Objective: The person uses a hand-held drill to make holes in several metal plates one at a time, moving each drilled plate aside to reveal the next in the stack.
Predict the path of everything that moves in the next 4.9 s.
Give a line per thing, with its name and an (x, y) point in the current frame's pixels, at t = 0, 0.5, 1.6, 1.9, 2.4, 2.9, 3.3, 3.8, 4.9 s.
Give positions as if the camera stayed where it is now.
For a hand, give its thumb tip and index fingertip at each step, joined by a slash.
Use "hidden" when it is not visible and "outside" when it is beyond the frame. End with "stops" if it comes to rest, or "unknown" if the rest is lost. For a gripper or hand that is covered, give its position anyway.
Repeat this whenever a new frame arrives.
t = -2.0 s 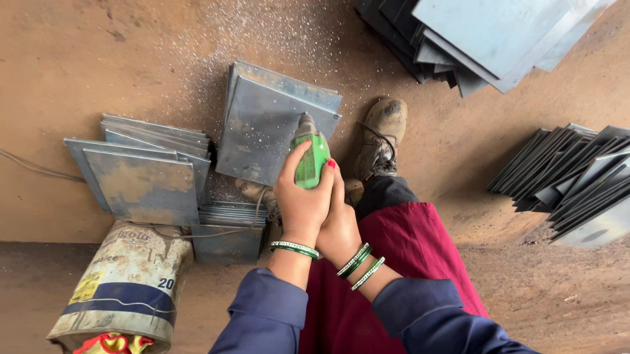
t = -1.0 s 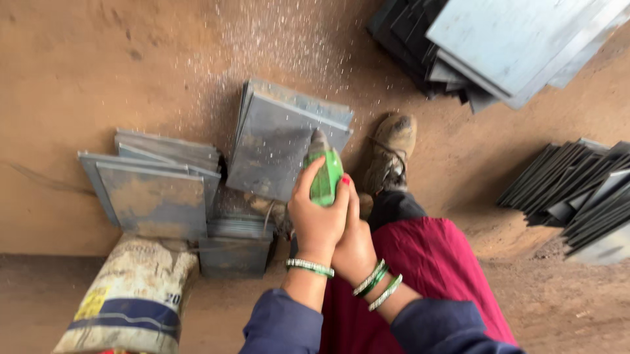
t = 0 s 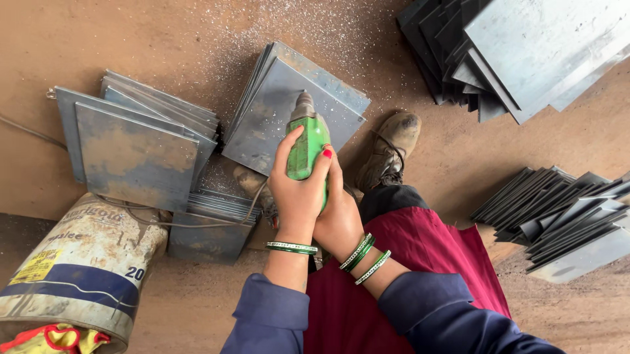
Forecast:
green electric drill: (307, 145) (308, 142) (308, 140) (309, 130) (309, 132) (349, 233) (333, 233) (329, 241) (333, 243)
grey metal plate: (290, 122) (290, 122) (290, 122) (290, 122) (290, 122) (290, 122) (293, 122) (289, 130) (539, 75)
left hand: (326, 152)/(302, 129) (327, 149)/(303, 126) (318, 130)/(300, 116) (318, 125)/(300, 110) (329, 125)/(307, 108) (206, 155)/(205, 160) (219, 142)/(221, 158) (237, 170)/(232, 159) (492, 106)/(477, 76)
right hand: (291, 207)/(335, 146) (292, 203)/(334, 143) (296, 194)/(333, 126) (296, 189)/(332, 121) (304, 189)/(338, 124) (341, 269)/(371, 218) (327, 274)/(354, 222) (327, 278)/(346, 225) (323, 282)/(351, 222)

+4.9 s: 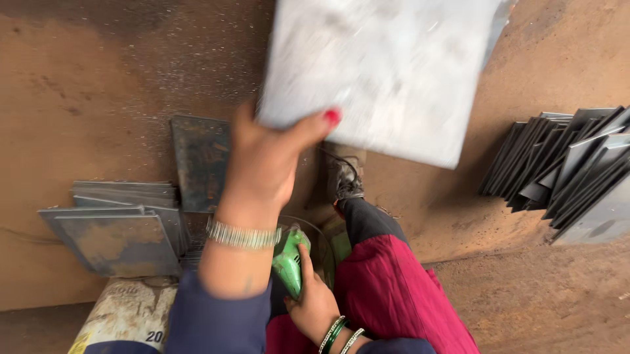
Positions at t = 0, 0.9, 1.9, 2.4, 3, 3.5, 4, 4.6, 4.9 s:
green electric drill: (291, 261) (261, 241) (254, 253) (254, 250) (254, 238) (254, 232) (262, 234) (261, 233) (259, 230)
grey metal plate: (379, 64) (295, 72) stops
left hand: (323, 119)/(314, 88) (262, 233)/(260, 208) (251, 243)/(252, 222) (252, 240)/(252, 218) (259, 246)/(255, 238) (262, 231)/(246, 228) (265, 234)/(249, 228) (262, 235)/(247, 230) (257, 234)/(243, 227)
right hand: (288, 300)/(306, 237) (268, 290)/(266, 238) (256, 297)/(250, 249) (258, 291)/(253, 244) (272, 270)/(250, 234) (272, 259)/(259, 221) (282, 258)/(271, 222) (285, 257)/(272, 220) (285, 250)/(270, 215)

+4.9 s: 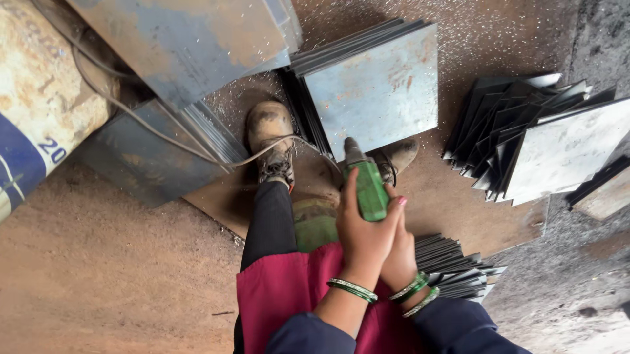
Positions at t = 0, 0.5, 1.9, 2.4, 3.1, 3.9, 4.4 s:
green electric drill: (367, 184) (358, 166) (350, 162) (349, 159) (352, 165) (384, 180) (386, 175)
left hand: (402, 198)/(358, 166) (394, 181)/(346, 151) (386, 177)/(339, 149) (389, 174)/(342, 145) (386, 176)/(340, 148) (418, 197)/(377, 160) (421, 201)/(380, 160)
right hand: (364, 223)/(393, 184) (357, 209)/(389, 164) (348, 207)/(379, 161) (347, 204)/(376, 159) (350, 208)/(376, 162) (364, 191)/(385, 171) (370, 218)/(410, 183)

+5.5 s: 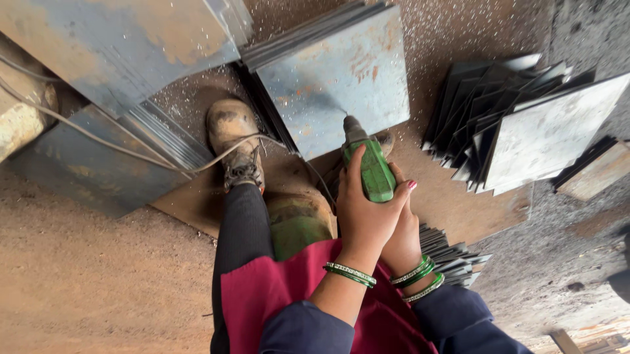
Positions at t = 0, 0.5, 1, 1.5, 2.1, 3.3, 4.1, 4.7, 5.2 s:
green electric drill: (369, 163) (367, 162) (373, 164) (383, 164) (367, 137) (366, 136) (364, 131) (370, 176) (311, 219)
left hand: (411, 185)/(362, 147) (412, 179)/(363, 144) (416, 178)/(366, 141) (428, 182)/(379, 144) (411, 159)/(357, 121) (414, 154)/(359, 117) (411, 146)/(356, 109) (418, 215)/(372, 163) (411, 89)/(428, 74)
right hand: (364, 213)/(399, 173) (370, 210)/(399, 168) (378, 208)/(403, 167) (410, 191)/(402, 166) (364, 193)/(401, 143) (363, 184)/(396, 137) (357, 182)/(393, 130) (343, 226)/(362, 186) (299, 250)/(332, 197)

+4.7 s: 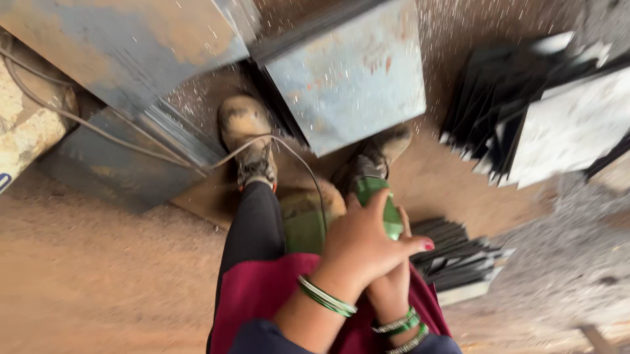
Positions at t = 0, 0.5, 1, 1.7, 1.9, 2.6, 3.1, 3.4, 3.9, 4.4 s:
green electric drill: (378, 202) (320, 239) (321, 241) (316, 232) (313, 235) (321, 230) (334, 225) (340, 228) (310, 205) (312, 199)
rust-stained blue metal plate: (349, 77) (349, 77) (337, 61) (328, 40) (316, 42) (451, 113) (549, 138) stops
left hand: (422, 247)/(380, 189) (422, 117)/(440, 102) (421, 121)/(424, 113) (397, 88)/(407, 65) (393, 59)/(399, 44) (552, 134)/(549, 104) (616, 38)/outside (334, 91)/(261, 78) (298, 187)/(296, 184) (307, 182)/(308, 182)
right hand: (351, 247)/(370, 211) (308, 269)/(342, 218) (298, 266)/(335, 217) (303, 272)/(336, 218) (300, 275)/(331, 219) (301, 274)/(337, 215) (312, 271)/(349, 214) (322, 272)/(359, 216) (307, 257)/(334, 204) (303, 250)/(333, 199)

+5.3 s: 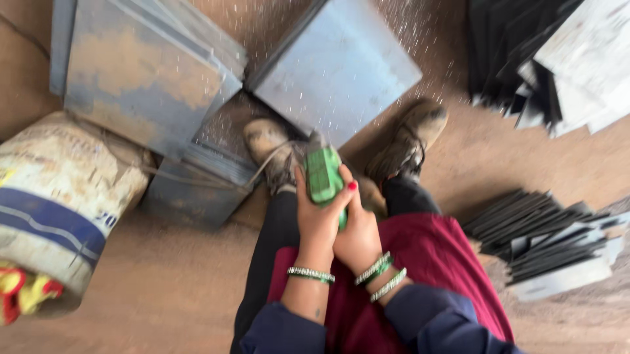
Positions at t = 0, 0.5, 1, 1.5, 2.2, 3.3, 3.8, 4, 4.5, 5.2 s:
green electric drill: (323, 174) (322, 178) (328, 178) (360, 165) (317, 167) (320, 165) (318, 165) (310, 160) (307, 154) (307, 154)
left hand: (350, 185)/(303, 163) (354, 194)/(309, 168) (360, 195)/(311, 168) (397, 191)/(334, 161) (309, 168)/(309, 149) (309, 168)/(308, 152) (304, 166)/(304, 156) (334, 173)/(287, 163) (332, 163)/(284, 142) (332, 165)/(288, 142)
right hand: (315, 215)/(347, 162) (317, 222)/(344, 173) (319, 222)/(347, 175) (357, 218)/(382, 165) (332, 209)/(325, 152) (334, 207)/(337, 151) (330, 205)/(336, 150) (325, 203)/(336, 149) (316, 195)/(333, 144) (312, 196)/(329, 146)

